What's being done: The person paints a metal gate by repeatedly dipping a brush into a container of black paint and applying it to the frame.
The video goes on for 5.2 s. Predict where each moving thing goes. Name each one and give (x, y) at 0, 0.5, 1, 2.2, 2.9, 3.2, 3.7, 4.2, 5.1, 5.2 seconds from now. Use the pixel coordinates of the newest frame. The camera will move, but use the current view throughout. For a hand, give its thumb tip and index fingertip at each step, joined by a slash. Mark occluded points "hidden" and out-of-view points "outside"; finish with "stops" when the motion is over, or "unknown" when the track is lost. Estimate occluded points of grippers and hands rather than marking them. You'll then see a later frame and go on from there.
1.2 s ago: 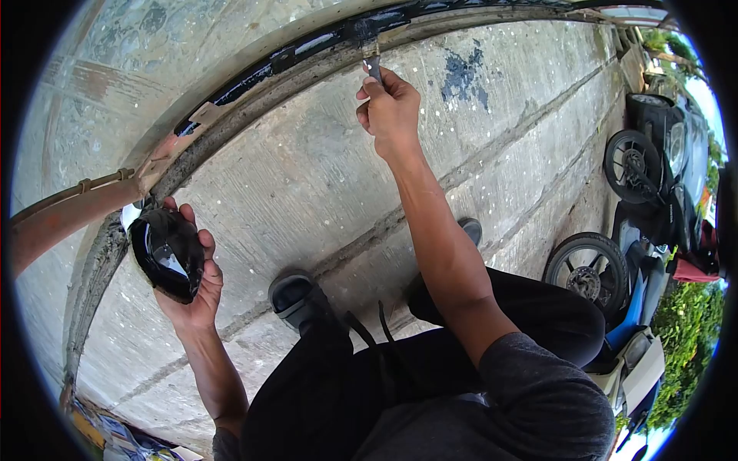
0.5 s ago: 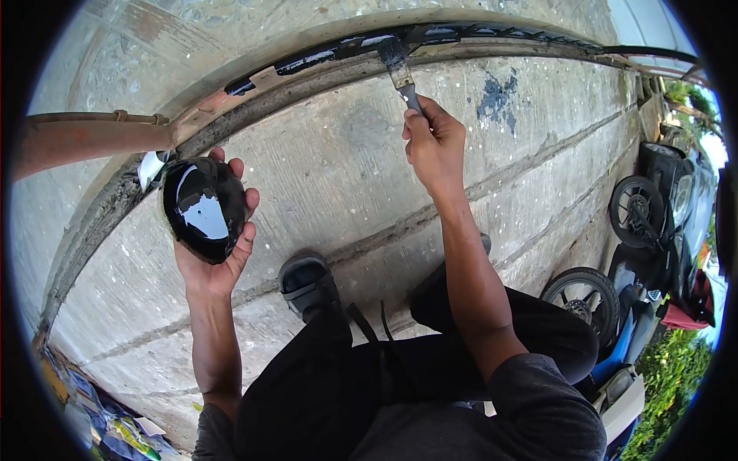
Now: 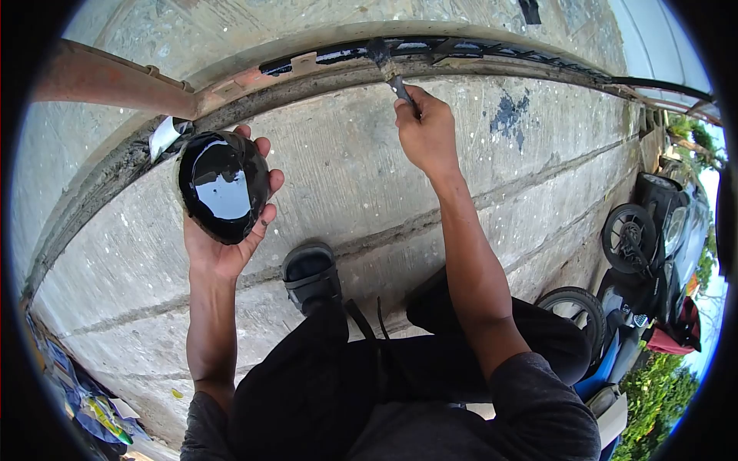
black paint container: (224, 187) (223, 185) (235, 183) (232, 184) (223, 187) (212, 192) (210, 193) (218, 187) (262, 159) (260, 162)
paintbrush with gray handle: (394, 81) (426, 83) (399, 83) (362, 93) (343, 93) (359, 81) (395, 88) (374, 97) (297, 149) (295, 170)
left hand: (190, 162)/(243, 127) (185, 164)/(243, 130) (207, 161)/(257, 129) (193, 159)/(252, 127) (185, 164)/(241, 133) (177, 172)/(227, 136) (180, 173)/(229, 135) (190, 165)/(238, 130) (220, 150)/(263, 130) (218, 152)/(262, 131)
right hand: (402, 103)/(397, 95) (432, 105)/(431, 92) (401, 104)/(388, 99) (368, 117)/(366, 112) (348, 121)/(353, 105) (367, 106)/(365, 91) (395, 112)/(396, 96) (367, 124)/(370, 108) (367, 185)/(342, 146) (373, 218)/(343, 159)

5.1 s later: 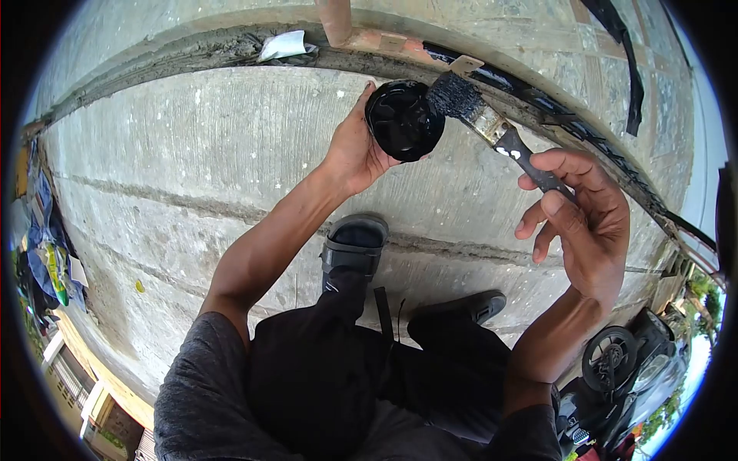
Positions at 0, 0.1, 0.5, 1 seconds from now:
black paint container: (405, 120) (403, 121) (421, 128) (416, 113)
paintbrush with gray handle: (505, 138) (506, 154) (471, 154) (472, 122)
right hand: (546, 197)/(539, 160) (549, 222)/(545, 170) (488, 185)/(480, 151) (512, 157)/(504, 126)

